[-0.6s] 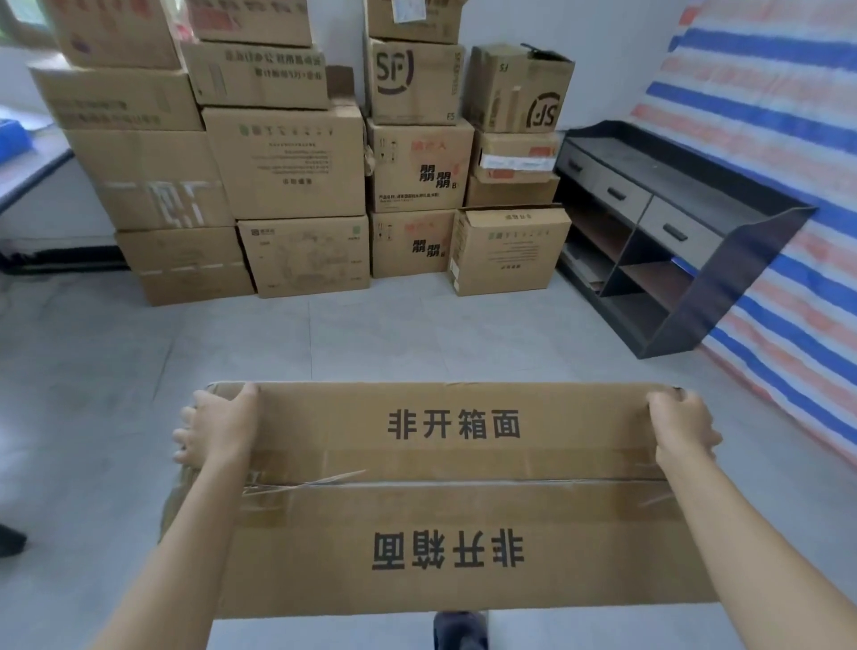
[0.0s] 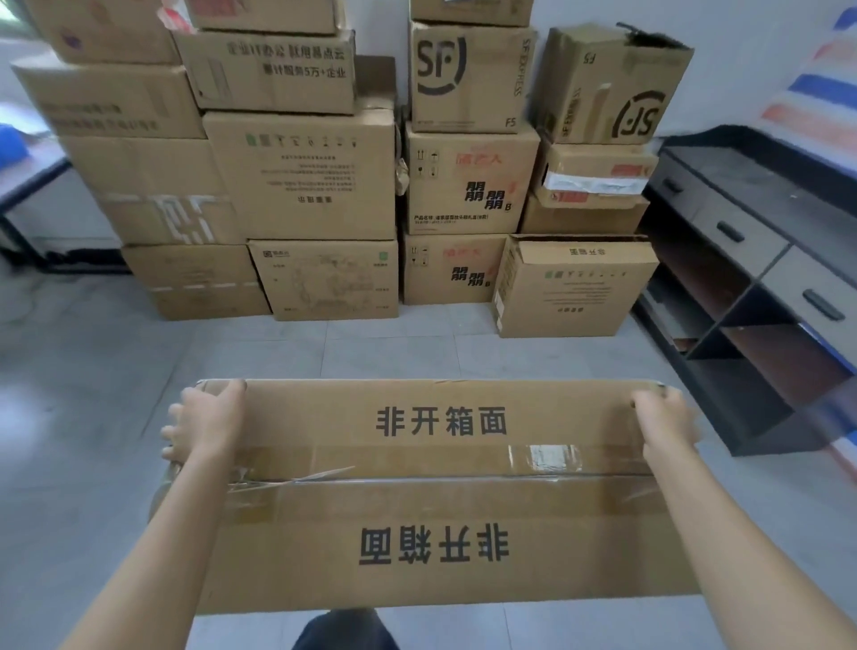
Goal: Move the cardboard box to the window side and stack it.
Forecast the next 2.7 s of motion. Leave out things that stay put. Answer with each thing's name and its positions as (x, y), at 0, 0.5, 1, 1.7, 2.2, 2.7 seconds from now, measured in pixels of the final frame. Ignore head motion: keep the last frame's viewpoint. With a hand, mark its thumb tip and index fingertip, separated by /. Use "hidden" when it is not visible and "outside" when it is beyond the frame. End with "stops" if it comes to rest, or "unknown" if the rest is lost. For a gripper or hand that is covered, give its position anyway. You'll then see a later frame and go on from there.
long taped cardboard box with black Chinese text: (439, 489) (411, 315) (435, 252) (437, 250) (447, 262) (448, 260)
left hand: (231, 385)/(199, 400) (281, 263)/(260, 279) (336, 213)/(314, 221) (367, 234)/(345, 240) (391, 259)/(371, 251) (398, 262)/(384, 259)
right hand: (636, 398)/(650, 389) (535, 263)/(550, 259) (526, 223)/(538, 220) (498, 233)/(505, 229) (487, 252)/(495, 245) (480, 262)/(485, 253)

